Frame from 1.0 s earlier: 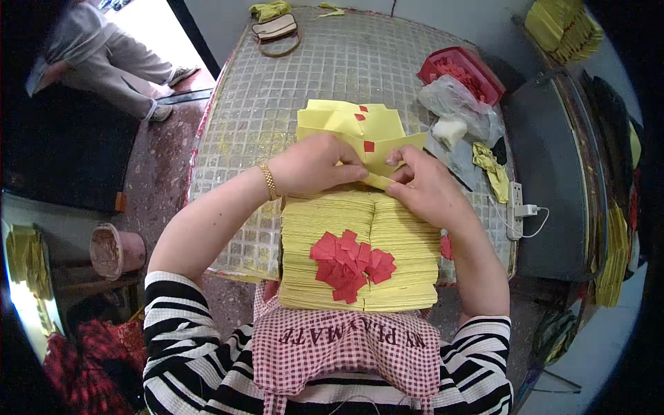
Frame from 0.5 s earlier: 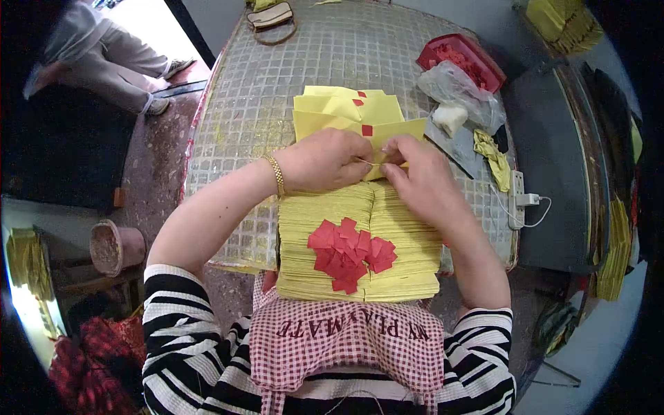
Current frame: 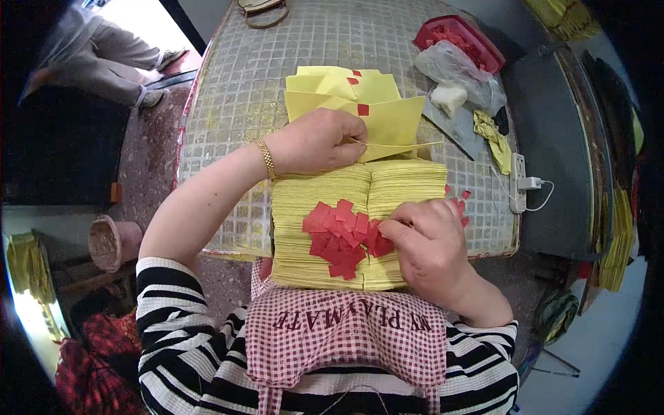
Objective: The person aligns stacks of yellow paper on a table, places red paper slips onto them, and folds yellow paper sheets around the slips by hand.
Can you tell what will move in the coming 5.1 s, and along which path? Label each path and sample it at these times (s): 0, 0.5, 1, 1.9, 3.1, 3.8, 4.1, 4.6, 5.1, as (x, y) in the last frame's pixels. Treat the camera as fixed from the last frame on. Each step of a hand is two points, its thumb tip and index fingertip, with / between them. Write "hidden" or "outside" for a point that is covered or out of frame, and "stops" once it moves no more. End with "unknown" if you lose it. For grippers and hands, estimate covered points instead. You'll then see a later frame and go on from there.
folded yellow paper sheet: (378, 151) (379, 150) (382, 146) (371, 146) (375, 110) stops
folded yellow paper sheet: hidden hidden hidden hidden (365, 150) (376, 149) (381, 151) (379, 150) (367, 146)
small red paper slip: hidden hidden hidden (369, 133) (362, 96) stops
left hand: (356, 150)/(351, 149) (355, 149)/(350, 148) (355, 147)/(348, 145) (364, 141)/(357, 144) (364, 122)/(361, 112) (358, 149)/(353, 148) (355, 151)/(351, 150) (352, 148)/(348, 150) (357, 139)/(350, 140)
right hand: (394, 238)/(390, 226) (414, 217)/(414, 203) (414, 193)/(420, 177) (392, 143)/(391, 125) (384, 146)/(387, 145) (402, 159)/(397, 143) (413, 218)/(411, 204) (408, 209)/(415, 204) (384, 154)/(377, 141)

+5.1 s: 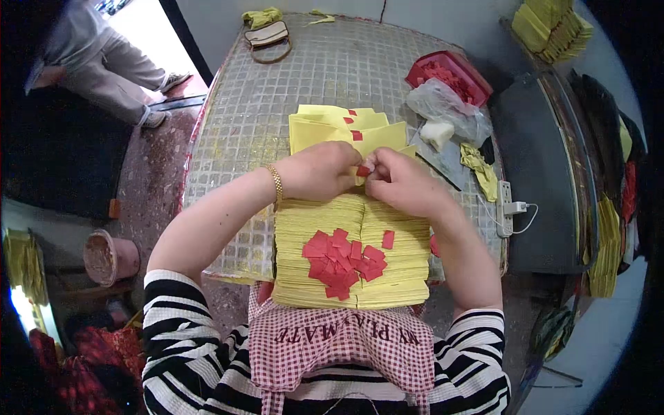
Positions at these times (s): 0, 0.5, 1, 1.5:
folded yellow paper sheet: (361, 181) (365, 184) (368, 167) (365, 149)
small red paper slip: (363, 171) (364, 176) (356, 167) (348, 157)
left hand: (352, 175)/(346, 175) (359, 174)/(355, 177) (352, 167)/(347, 164) (351, 164)/(351, 153)
right hand: (375, 188)/(370, 176) (382, 181)/(379, 163) (375, 188)/(371, 174) (375, 182)/(377, 178)

